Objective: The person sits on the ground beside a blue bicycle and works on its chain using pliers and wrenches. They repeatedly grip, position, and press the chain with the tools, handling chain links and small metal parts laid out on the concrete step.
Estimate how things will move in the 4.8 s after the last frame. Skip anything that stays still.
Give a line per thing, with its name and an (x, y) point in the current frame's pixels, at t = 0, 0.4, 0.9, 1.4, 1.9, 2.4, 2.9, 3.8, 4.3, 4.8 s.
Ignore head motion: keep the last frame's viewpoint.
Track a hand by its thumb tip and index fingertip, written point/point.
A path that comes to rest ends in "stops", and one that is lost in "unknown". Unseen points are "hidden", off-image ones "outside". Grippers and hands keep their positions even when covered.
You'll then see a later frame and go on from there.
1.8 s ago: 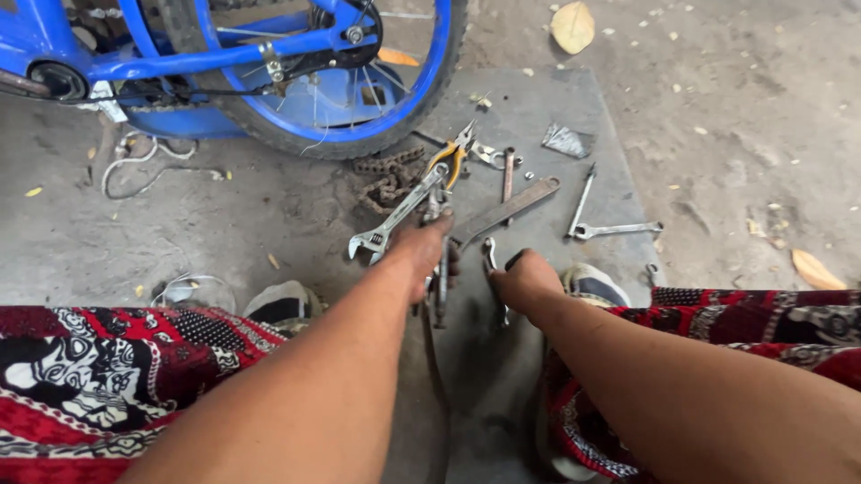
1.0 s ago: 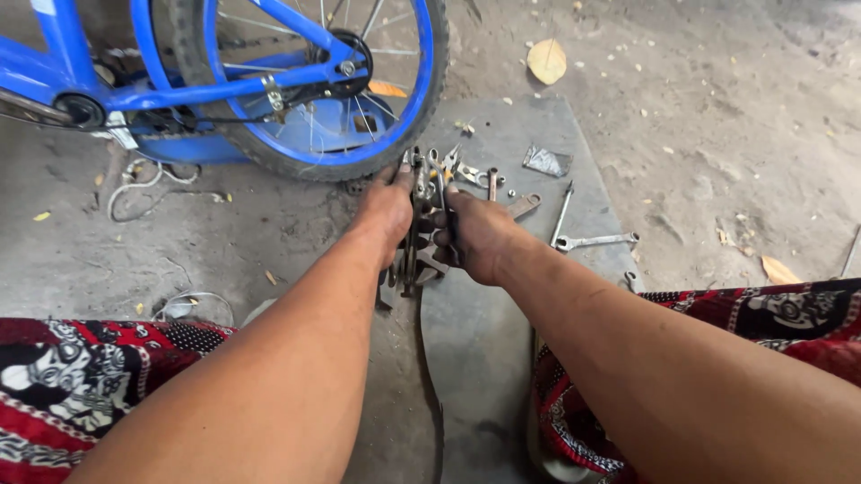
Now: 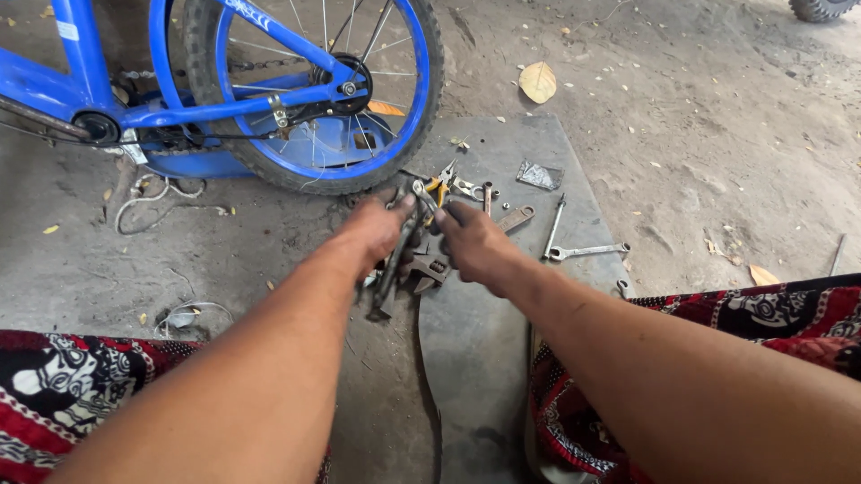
metal locking pliers: (397, 255) (382, 256) (389, 259) (407, 239) (390, 244) (399, 254) (408, 244) (384, 268) (386, 267) (402, 252)
offset ring spanner: (444, 219) (471, 229) (474, 222) (442, 223) (461, 217) (470, 221) (434, 231) (473, 236) (472, 230) (433, 234)
left hand: (413, 199)/(404, 202) (411, 226)/(411, 246) (423, 218)/(426, 221) (425, 188)/(415, 180) (417, 205)/(413, 194) (415, 209)/(410, 209) (421, 196)/(418, 185) (414, 229)/(412, 258) (414, 233)/(418, 249) (415, 195)/(405, 184)
right hand: (436, 211)/(432, 231) (459, 224)/(463, 241) (465, 212)/(467, 237) (445, 202)/(434, 229) (451, 206)/(455, 240) (469, 194)/(457, 222) (438, 203)/(426, 218) (458, 229)/(464, 244) (463, 225)/(471, 239) (434, 205)/(417, 233)

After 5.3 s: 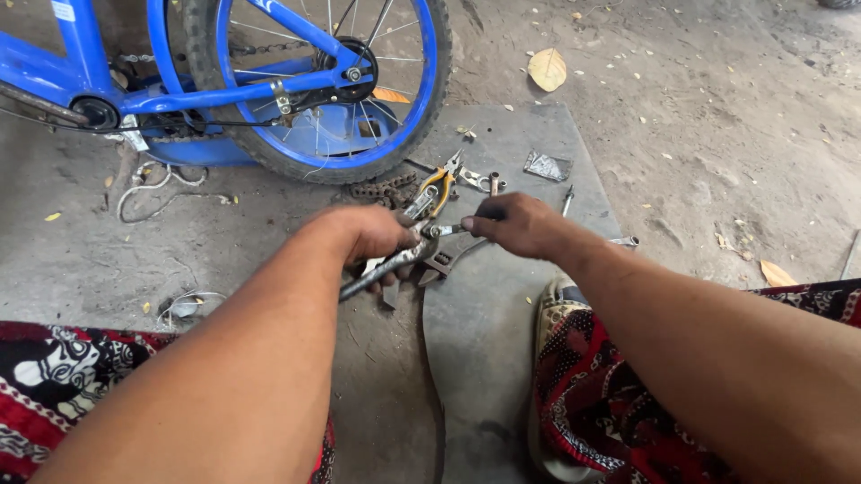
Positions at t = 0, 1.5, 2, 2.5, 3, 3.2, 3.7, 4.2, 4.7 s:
metal locking pliers: (389, 265) (390, 261) (410, 235) (393, 239) (392, 254) (401, 237) (419, 229) (389, 237) (394, 241)
offset ring spanner: (475, 226) (481, 225) (462, 215) (460, 212) (476, 218) (473, 207) (444, 222) (474, 205) (479, 205)
left hand: (417, 239)/(422, 249) (417, 241)/(423, 252) (432, 193)/(434, 194) (412, 190)/(417, 200) (420, 224)/(428, 225) (426, 199)/(433, 200) (424, 181)/(415, 162) (411, 197)/(412, 190) (425, 205)/(429, 200)
right hand: (466, 221)/(481, 231) (457, 230)/(485, 234) (458, 190)/(449, 233) (455, 183)/(443, 219) (459, 212)/(484, 233) (457, 185)/(466, 233) (452, 184)/(434, 211) (452, 188)/(459, 207) (457, 192)/(467, 221)

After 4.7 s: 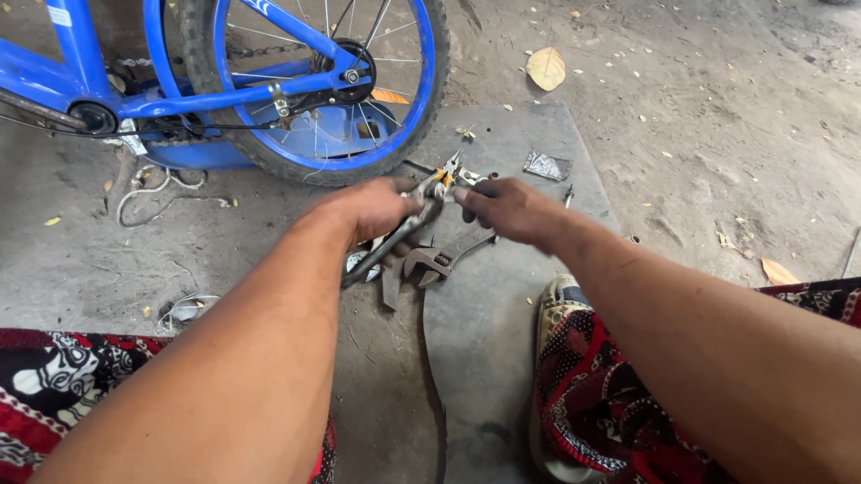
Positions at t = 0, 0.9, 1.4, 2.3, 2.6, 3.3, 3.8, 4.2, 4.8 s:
metal locking pliers: (393, 239) (392, 242) (390, 237) (397, 236) (396, 238) (418, 226) (413, 236) (387, 238) (403, 231)
offset ring spanner: (478, 203) (475, 206) (471, 209) (456, 208) (475, 209) (445, 216) (454, 219) (474, 211) (473, 234)
left hand: (423, 203)/(428, 198) (419, 205)/(423, 201) (417, 204)/(428, 209) (419, 185)/(410, 170) (423, 208)/(428, 198) (437, 182)/(430, 164) (435, 189)/(428, 183) (415, 221)/(420, 234) (411, 191)/(413, 210)
right hand: (456, 189)/(466, 219) (458, 192)/(470, 222) (452, 192)/(462, 230) (449, 180)/(446, 217) (459, 193)/(478, 224) (458, 179)/(438, 217) (456, 182)/(445, 234) (451, 211)/(477, 219) (469, 194)/(456, 216)

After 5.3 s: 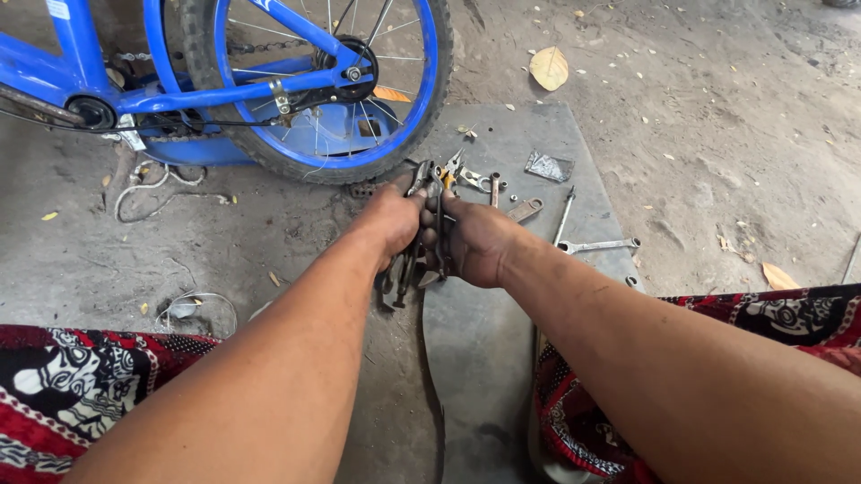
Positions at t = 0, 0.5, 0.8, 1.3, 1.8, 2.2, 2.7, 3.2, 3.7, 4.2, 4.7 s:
metal locking pliers: (413, 238) (408, 236) (390, 259) (400, 236) (416, 233) (421, 236) (387, 239) (392, 235) (414, 246) (422, 247) (388, 275)
offset ring spanner: (440, 227) (467, 212) (473, 227) (450, 231) (441, 223) (464, 214) (469, 215) (469, 223) (441, 230) (443, 224) (478, 238)
left hand: (426, 192)/(434, 186) (420, 197)/(433, 206) (410, 243)/(412, 262) (415, 187)/(403, 179) (429, 186)/(439, 179) (425, 174)/(430, 176) (412, 202)/(421, 217) (404, 187)/(394, 177) (423, 192)/(432, 185) (418, 196)/(415, 188) (413, 240)/(417, 262)
right hand: (444, 191)/(428, 206) (454, 199)/(454, 222) (462, 226)/(471, 223) (452, 195)/(438, 213) (442, 192)/(433, 202) (456, 189)/(445, 211) (456, 201)/(461, 225) (469, 188)/(453, 205) (447, 199)/(433, 210) (443, 196)/(433, 216) (465, 231)/(470, 238)

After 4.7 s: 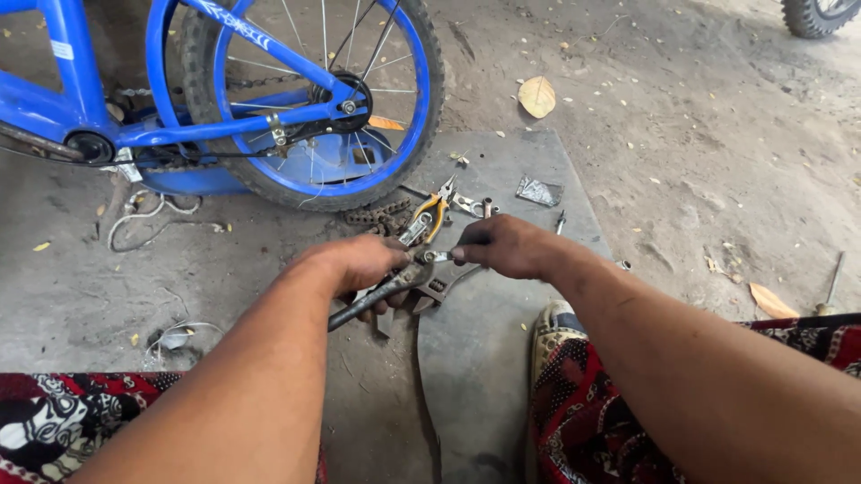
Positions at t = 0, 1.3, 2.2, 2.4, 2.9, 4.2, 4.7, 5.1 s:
metal locking pliers: (381, 292) (402, 275) (376, 282) (398, 279) (407, 273) (409, 273) (413, 271) (389, 286)
offset ring spanner: (471, 255) (428, 256) (472, 250) (454, 259) (427, 256) (436, 259) (431, 255) (455, 242)
left hand: (407, 257)/(410, 279) (408, 220)/(414, 216) (391, 228)/(394, 228) (403, 225)/(391, 213) (409, 223)/(412, 216) (407, 226)/(403, 212) (410, 224)/(416, 216) (400, 233)/(406, 239)
right hand: (458, 248)/(463, 254) (430, 224)/(414, 240) (461, 219)/(450, 235) (450, 223)/(438, 239) (430, 224)/(417, 239) (440, 228)/(423, 241) (434, 223)/(417, 237) (439, 232)/(442, 237)

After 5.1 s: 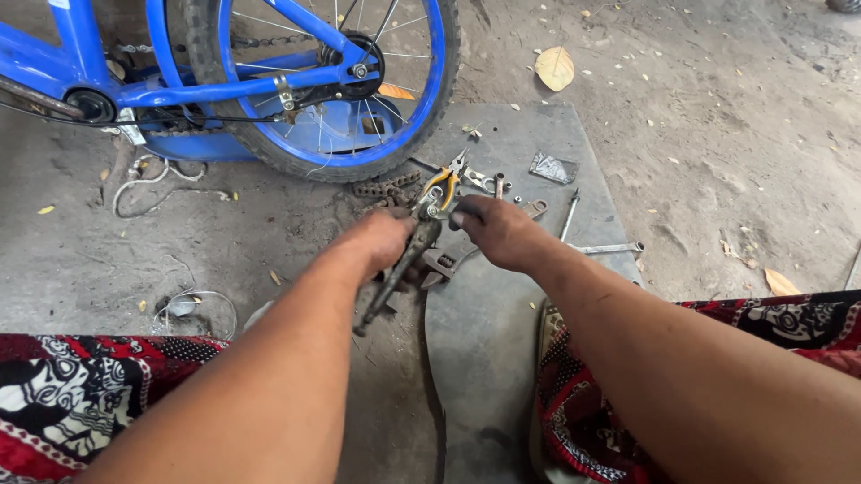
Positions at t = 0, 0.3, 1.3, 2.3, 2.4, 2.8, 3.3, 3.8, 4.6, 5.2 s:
metal locking pliers: (400, 269) (395, 258) (402, 251) (379, 274) (382, 270) (406, 254) (410, 247) (402, 256) (413, 247) (387, 249)
offset ring spanner: (468, 226) (466, 236) (438, 242) (470, 244) (470, 241) (439, 239) (439, 231) (458, 236) (441, 227) (468, 228)
left hand: (412, 215)/(418, 222) (411, 219)/(415, 219) (414, 212)/(404, 191) (405, 250)/(413, 254) (406, 244)/(417, 246) (417, 211)/(413, 192) (422, 207)/(431, 197) (421, 213)/(420, 197) (429, 196)/(426, 185) (405, 219)/(401, 202)
right hand: (452, 215)/(454, 220) (453, 224)/(450, 242) (442, 208)/(420, 221) (456, 240)/(462, 247) (456, 234)/(459, 241) (444, 205)/(425, 219) (443, 199)/(424, 214) (450, 211)/(439, 228) (445, 195)/(433, 213) (451, 209)/(450, 221)

